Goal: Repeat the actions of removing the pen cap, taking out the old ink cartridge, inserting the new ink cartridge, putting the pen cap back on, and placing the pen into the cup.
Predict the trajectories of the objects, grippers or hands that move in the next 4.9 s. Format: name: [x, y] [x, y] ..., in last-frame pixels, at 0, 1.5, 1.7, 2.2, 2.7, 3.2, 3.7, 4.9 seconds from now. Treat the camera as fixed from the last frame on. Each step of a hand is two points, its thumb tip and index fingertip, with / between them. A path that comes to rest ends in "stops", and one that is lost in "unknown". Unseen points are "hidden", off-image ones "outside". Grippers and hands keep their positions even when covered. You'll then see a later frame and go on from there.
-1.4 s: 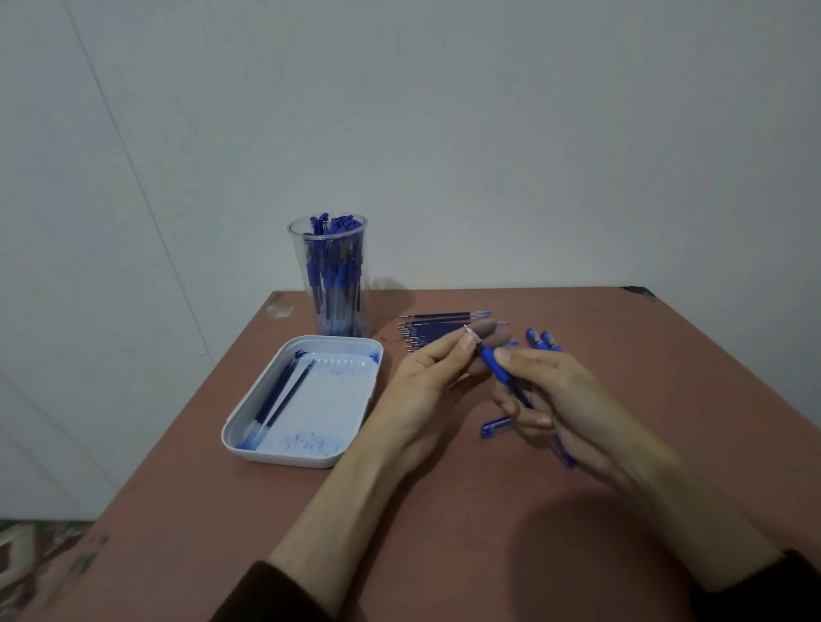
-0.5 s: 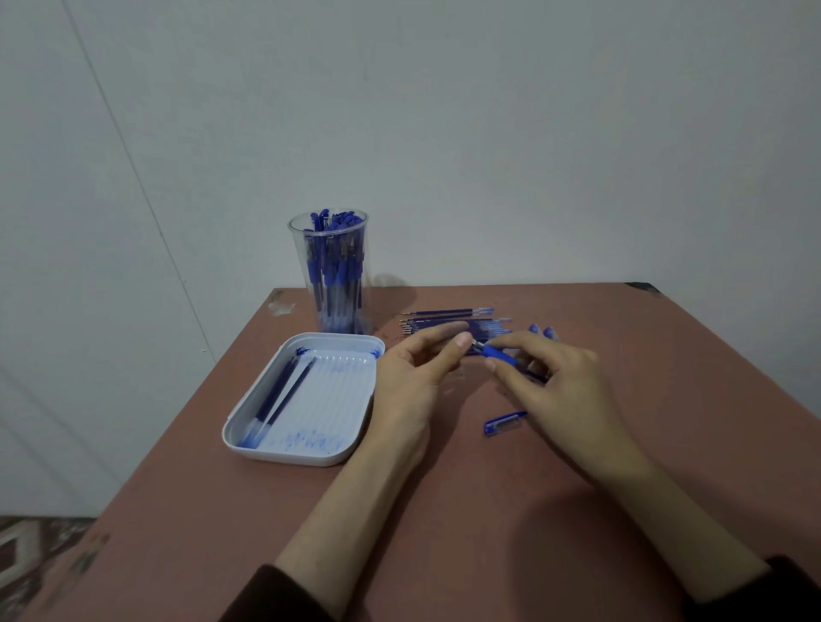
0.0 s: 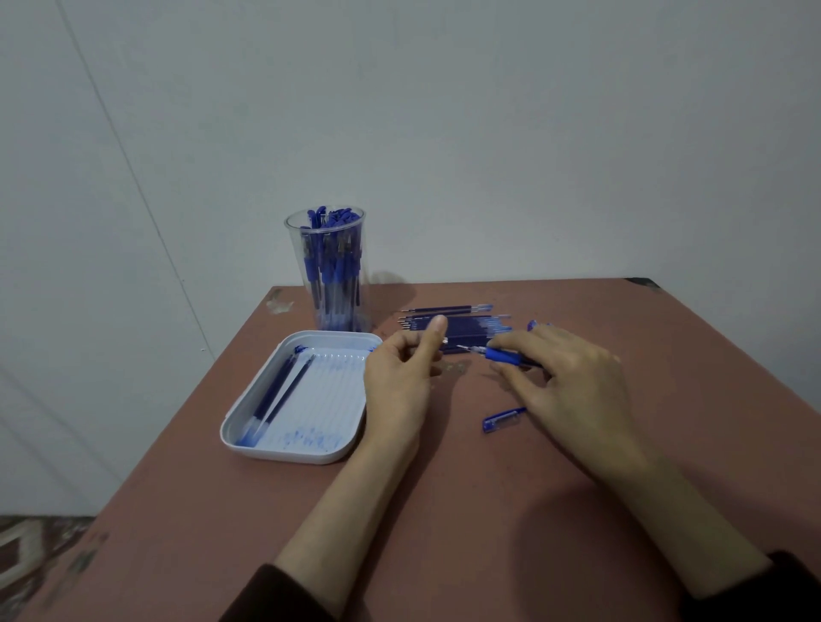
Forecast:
blue gel pen: [529, 363] [545, 353] [579, 342] [567, 349] [553, 356] [544, 366] [542, 366] [535, 370]
small metal pen tip: [444, 342] [482, 398] stops
blue ink cartridge: [470, 349] [472, 349] [431, 300] [457, 306] [450, 305] hidden hidden hidden
blue ink cartridge: [285, 394] [285, 394] [285, 394] [285, 394] [291, 384] [298, 374] [316, 333] [428, 326]
left hand: [442, 316]/[446, 348] [441, 351]/[441, 354] [387, 306]/[397, 301] [424, 306]/[427, 307] [367, 322]/[375, 327] [288, 387]/[283, 388] [302, 341]/[295, 350] [443, 324]/[425, 312]
right hand: [499, 359]/[494, 349] [516, 360]/[509, 349] [546, 343]/[542, 327] [529, 350]/[529, 337] [516, 359]/[514, 348] [509, 369]/[506, 361] [510, 370]/[507, 363] [492, 363]/[489, 354]

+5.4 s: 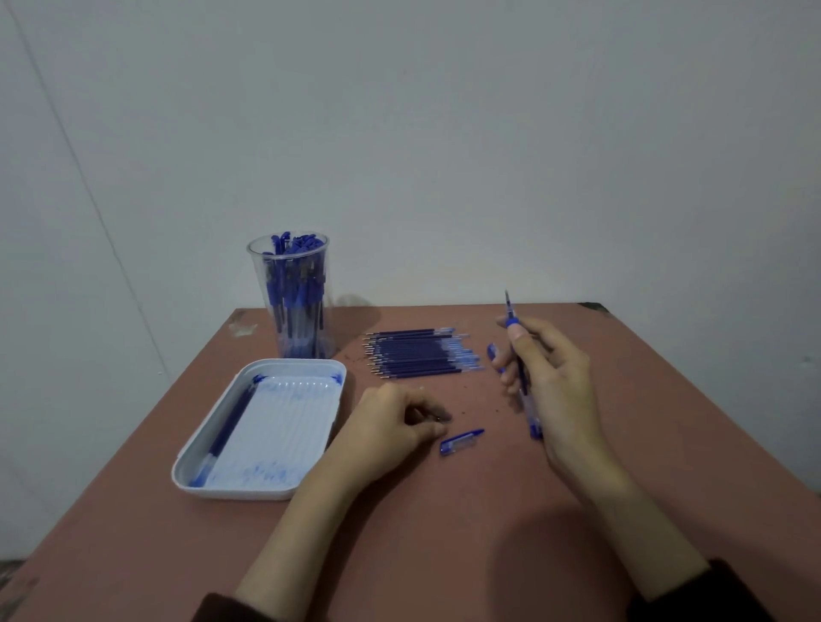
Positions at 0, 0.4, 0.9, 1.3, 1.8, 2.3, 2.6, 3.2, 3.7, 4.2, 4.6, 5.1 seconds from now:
blue gel pen: [523, 372] [496, 381] [487, 386] [484, 383] [478, 398] [480, 402] [475, 404] [506, 373] [491, 384] [482, 386] [386, 317] [267, 218]
clear pen cap with blue clip: [460, 442] [460, 442] [460, 442] [460, 442] [460, 442] [460, 442] [460, 442] [425, 375] [431, 388] [427, 380] [331, 276] [257, 168]
small metal pen tip: [440, 421] [420, 352] [436, 365] [438, 358] [436, 357] [441, 346] [435, 356] [454, 365] hidden hidden hidden hidden
blue ink cartridge: [509, 308] [443, 358] hidden hidden hidden hidden hidden hidden hidden hidden hidden hidden
left hand: [445, 421]/[454, 411] [418, 357]/[419, 346] [437, 363]/[425, 328] [443, 357]/[450, 351] [445, 355]/[455, 353] [443, 348]/[447, 354] [441, 362]/[448, 357] [434, 384]/[430, 370] [447, 399]/[445, 381] [441, 388]/[441, 364] [340, 283]/[338, 260] [255, 172]/[257, 145]
right hand: [513, 328]/[497, 328] [460, 375]/[454, 360] [450, 378]/[439, 376] [449, 368]/[437, 361] [451, 366]/[436, 387] [451, 363]/[437, 380] [447, 369]/[428, 389] [480, 374]/[467, 364] [464, 390]/[455, 358] [455, 381]/[453, 365] [445, 389]/[435, 354] [445, 398]/[434, 368]

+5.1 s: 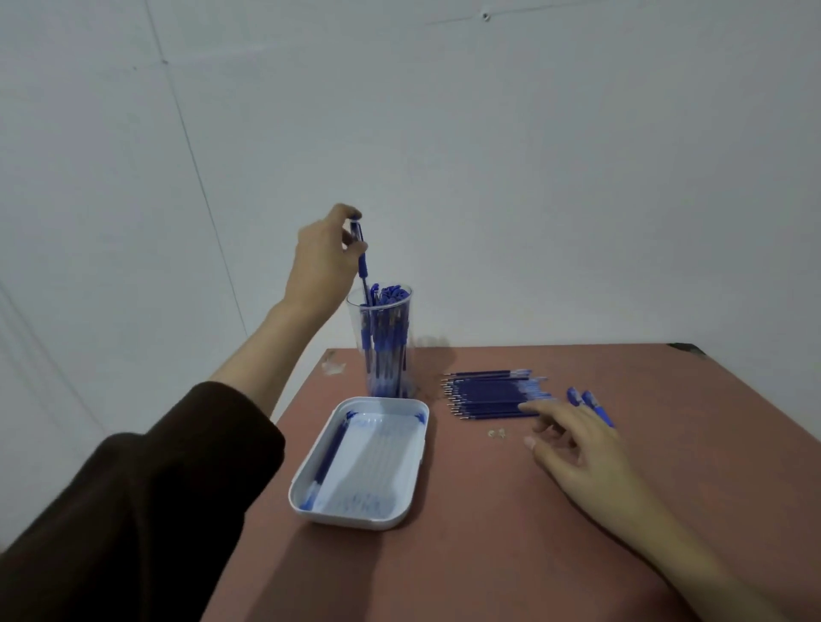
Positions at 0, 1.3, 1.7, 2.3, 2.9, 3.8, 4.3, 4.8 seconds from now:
blue gel pen: [579, 403] [579, 403] [600, 435] [578, 439] [594, 441] [546, 453] [551, 440] [563, 434]
clear pen cap with blue clip: [573, 396] [573, 396] [568, 402] [522, 416] [516, 418] [549, 493] stops
small metal pen tip: hidden hidden hidden hidden [542, 409] [508, 395] [523, 388] [479, 392]
left hand: [357, 239]/[358, 217] [513, 420]/[525, 404] [515, 419]/[527, 400] [502, 414]/[514, 394] [505, 414]/[512, 404] [518, 407]/[533, 398] [505, 392]/[530, 387] [489, 393]/[479, 375]
right hand: [528, 443]/[516, 412] [644, 427]/[654, 454] [636, 435]/[647, 456] [539, 428]/[530, 413] [543, 429]/[542, 396] [531, 411]/[519, 435] [537, 405]/[525, 410] [537, 420]/[540, 413]

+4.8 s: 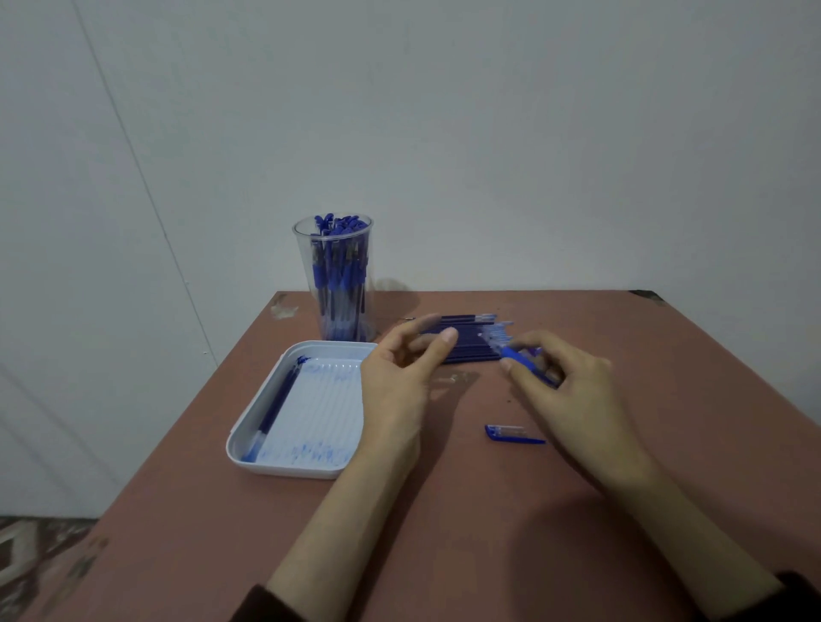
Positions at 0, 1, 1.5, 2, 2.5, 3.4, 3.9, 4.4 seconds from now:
blue gel pen: [539, 372] [549, 366] [559, 364] [558, 372] [560, 368] [550, 381] stops
small metal pen tip: [444, 332] [478, 409] stops
blue ink cartridge: [488, 342] [481, 359] [453, 360] [465, 307] [465, 315] hidden hidden hidden
blue ink cartridge: hidden hidden hidden hidden hidden [303, 384] [379, 323] [438, 332]
left hand: [455, 333]/[445, 314] [473, 360]/[473, 354] [413, 356]/[425, 352] [420, 303]/[437, 304] [425, 307]/[436, 301] [297, 376]/[268, 369] [383, 309]/[382, 327] [424, 322]/[416, 314]
right hand: [504, 362]/[508, 354] [514, 369]/[504, 358] [523, 371]/[512, 364] [514, 379]/[509, 370] [519, 367]/[511, 363] [510, 387]/[505, 378] [506, 377]/[500, 369] [514, 368]/[504, 352]

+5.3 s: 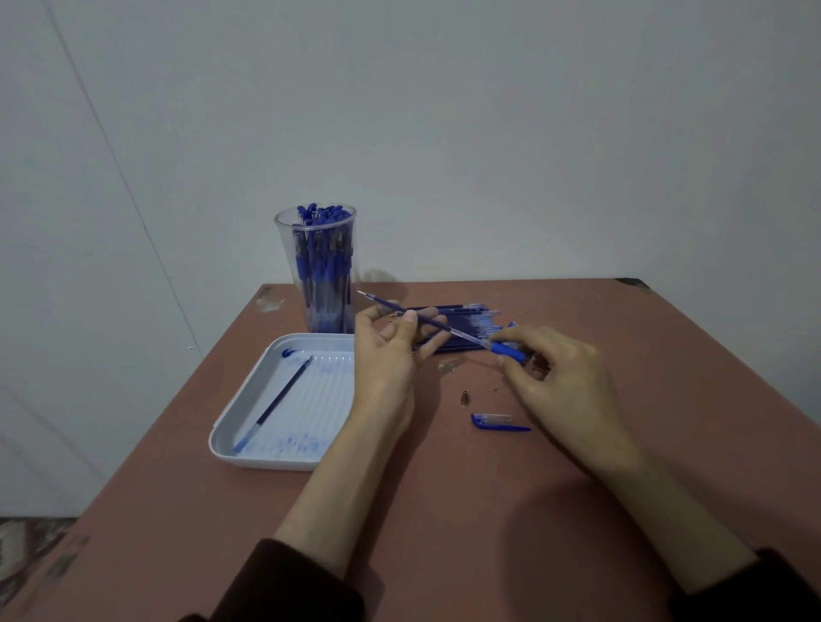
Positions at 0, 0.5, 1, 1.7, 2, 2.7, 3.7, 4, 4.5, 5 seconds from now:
blue gel pen: [538, 363] [539, 355] [546, 345] [526, 359] [523, 364] [522, 364] [542, 355] [544, 356] [532, 362] [522, 364]
clear pen cap with blue clip: [498, 423] [498, 423] [498, 423] [498, 423] [498, 423] [498, 423] [497, 421] [470, 379] [457, 357] [458, 361]
small metal pen tip: [466, 398] [466, 398] [461, 393] [473, 340] [470, 337] [481, 330] [506, 312] [493, 322] hidden hidden
blue ink cartridge: [425, 319] [490, 288] [522, 298] hidden hidden hidden hidden hidden hidden hidden
left hand: [411, 308]/[403, 301] [479, 346]/[481, 331] [470, 393]/[481, 386] [470, 342]/[472, 327] [473, 345]/[480, 317] [480, 329]/[487, 326] [526, 431]/[517, 403] [491, 385]/[488, 374] [478, 366]/[478, 348] [490, 373]/[470, 357]
right hand: [500, 357]/[491, 341] [513, 327]/[504, 313] [529, 316]/[518, 305] [494, 355]/[483, 337] [489, 352]/[481, 345] [484, 344]/[478, 335] [521, 330]/[515, 325] [513, 339]/[506, 329] [503, 368]/[495, 361] [496, 364]/[490, 366]

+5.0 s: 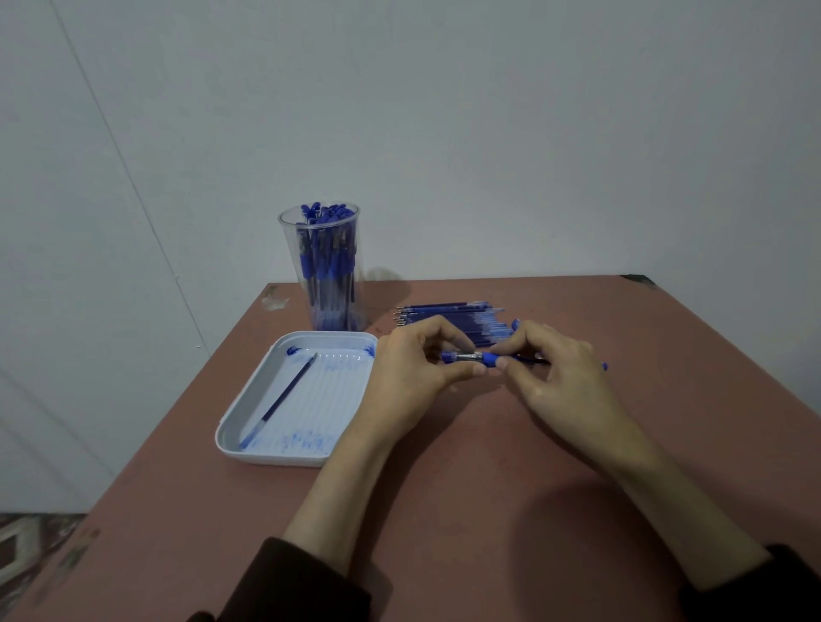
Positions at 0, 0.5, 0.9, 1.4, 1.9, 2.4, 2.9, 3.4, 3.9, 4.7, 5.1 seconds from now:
blue gel pen: [525, 360] [523, 366] [471, 328] [278, 147] [312, 242] hidden hidden hidden hidden hidden hidden
blue gel pen: [516, 326] [516, 326] [516, 326] [516, 326] [516, 326] [544, 351] [545, 318] [526, 371] [545, 375] [517, 376] [512, 367]
clear pen cap with blue clip: [460, 358] [461, 364] [430, 297] [260, 87] hidden hidden hidden hidden hidden hidden hidden
clear pen cap with blue clip: hidden hidden hidden hidden hidden [523, 328] [508, 286] [462, 357] [448, 350] [494, 409] [494, 409]
left hand: [492, 369]/[473, 354] [494, 376]/[476, 364] [448, 313]/[437, 293] [269, 102]/[252, 75] [309, 182]/[301, 201] [370, 192]/[364, 212] [440, 326]/[446, 299] [466, 349]/[472, 329] [469, 347]/[474, 325] [482, 330]/[503, 321] [473, 327]/[467, 320]
right hand: [498, 360]/[492, 362] [493, 364]/[489, 368] [480, 350]/[475, 320] [479, 362]/[478, 331] [487, 358]/[484, 328] [551, 347]/[553, 336] [540, 323]/[538, 312] [482, 366]/[471, 357] [479, 359]/[468, 338] [491, 339]/[484, 372] [471, 346]/[461, 346]

